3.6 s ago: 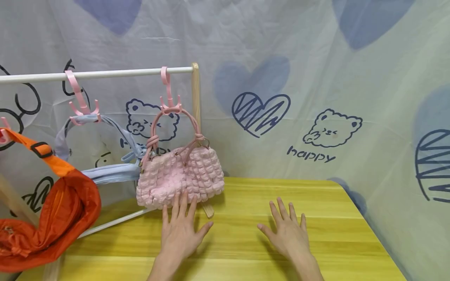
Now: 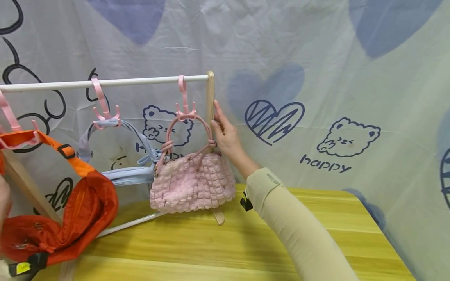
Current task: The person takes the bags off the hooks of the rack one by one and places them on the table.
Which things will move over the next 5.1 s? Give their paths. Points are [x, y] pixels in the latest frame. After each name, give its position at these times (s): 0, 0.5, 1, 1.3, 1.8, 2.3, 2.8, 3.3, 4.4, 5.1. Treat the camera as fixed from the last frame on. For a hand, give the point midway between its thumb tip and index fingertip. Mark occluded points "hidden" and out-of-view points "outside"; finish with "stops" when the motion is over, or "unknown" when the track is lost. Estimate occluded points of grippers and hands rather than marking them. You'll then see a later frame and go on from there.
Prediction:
wooden rack with white rails: [98, 83] [101, 83] [111, 83] [124, 83] [141, 82] [158, 83] [182, 82] [205, 81] [240, 79] [241, 79]
orange waist bag: [74, 223] [79, 217] [86, 219] [97, 215] [113, 206] [129, 206] [148, 197] [164, 192] [189, 181] [189, 181]
light blue bag: [129, 177] [131, 175] [137, 176] [147, 175] [159, 173] [174, 173] [192, 170] [209, 168] [228, 162] [228, 166]
pink puffy handbag: [193, 183] [193, 183] [199, 185] [207, 185] [218, 186] [231, 188] [246, 187] [261, 188] [280, 186] [279, 190]
right hand: [213, 112] [212, 113] [220, 114] [227, 116] [241, 117] [256, 119] [273, 119] [289, 121] [314, 123] [313, 124]

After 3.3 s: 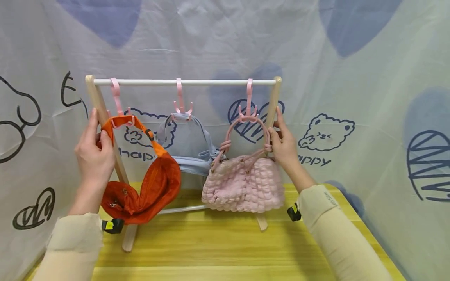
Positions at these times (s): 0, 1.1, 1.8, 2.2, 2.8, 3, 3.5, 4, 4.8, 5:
wooden rack with white rails: [184, 82] [220, 79] stops
orange waist bag: [148, 195] [173, 182] [174, 182] [173, 182] stops
light blue bag: [191, 167] [209, 160] [207, 163] [205, 164] [198, 166] [194, 167] stops
pink puffy handbag: [243, 184] [259, 180] [257, 185] [253, 186] [246, 188] [244, 183] stops
left hand: [106, 119] [144, 112] [143, 112] [143, 112] [142, 113] [143, 114] [144, 103] [151, 85] [158, 83] [158, 82]
right hand: [270, 119] [293, 120] [293, 121] [293, 121] [292, 123] [291, 124] [270, 121] [235, 117] [192, 123] [185, 122]

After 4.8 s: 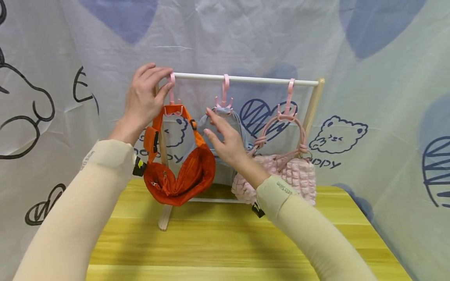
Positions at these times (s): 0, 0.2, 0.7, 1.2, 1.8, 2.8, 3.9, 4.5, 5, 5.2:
right hand: [206, 121] [199, 120] [186, 119] [186, 116] [187, 112] [186, 106] [183, 99] [181, 100] stops

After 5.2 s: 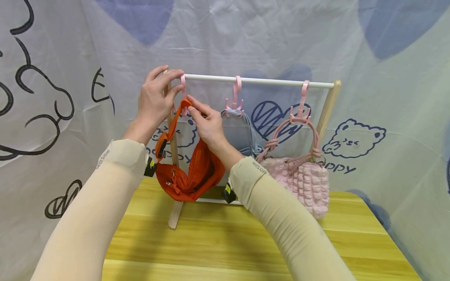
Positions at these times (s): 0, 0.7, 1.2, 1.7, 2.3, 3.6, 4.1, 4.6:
orange waist bag: [193, 176] [191, 178] [192, 179] [199, 182] [209, 186] [220, 199] [221, 201] [220, 205]
left hand: [184, 82] [184, 81] [185, 82] [185, 82] [185, 90] [193, 165] [193, 177] [193, 181]
right hand: [189, 103] [187, 103] [191, 105] [201, 107] [218, 113] [245, 123] [247, 124] [248, 135]

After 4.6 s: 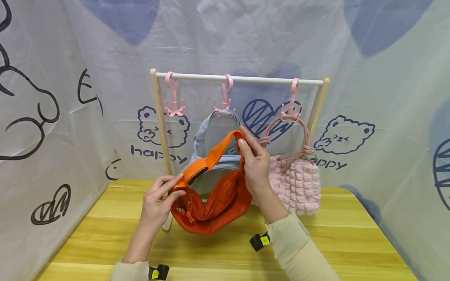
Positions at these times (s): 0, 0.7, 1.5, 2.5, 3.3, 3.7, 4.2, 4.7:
orange waist bag: [212, 205] [206, 202] [196, 202] [197, 211] [168, 224] [154, 227] [139, 225] [129, 225]
left hand: [184, 182] [167, 176] [155, 173] [154, 181] [131, 191] [118, 191] [109, 185] [107, 185]
right hand: [239, 134] [232, 163] [225, 190] [234, 194] [208, 201] [195, 203] [180, 204] [170, 205]

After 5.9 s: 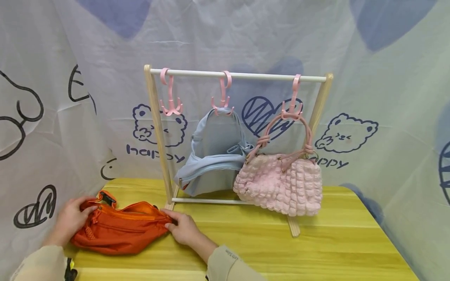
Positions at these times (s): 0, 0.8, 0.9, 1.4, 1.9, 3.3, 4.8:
left hand: [102, 199] [103, 199] [105, 198] [114, 194] [133, 193] [185, 154] [209, 116]
right hand: [164, 213] [167, 210] [168, 210] [175, 209] [191, 204] [250, 134] [224, 82]

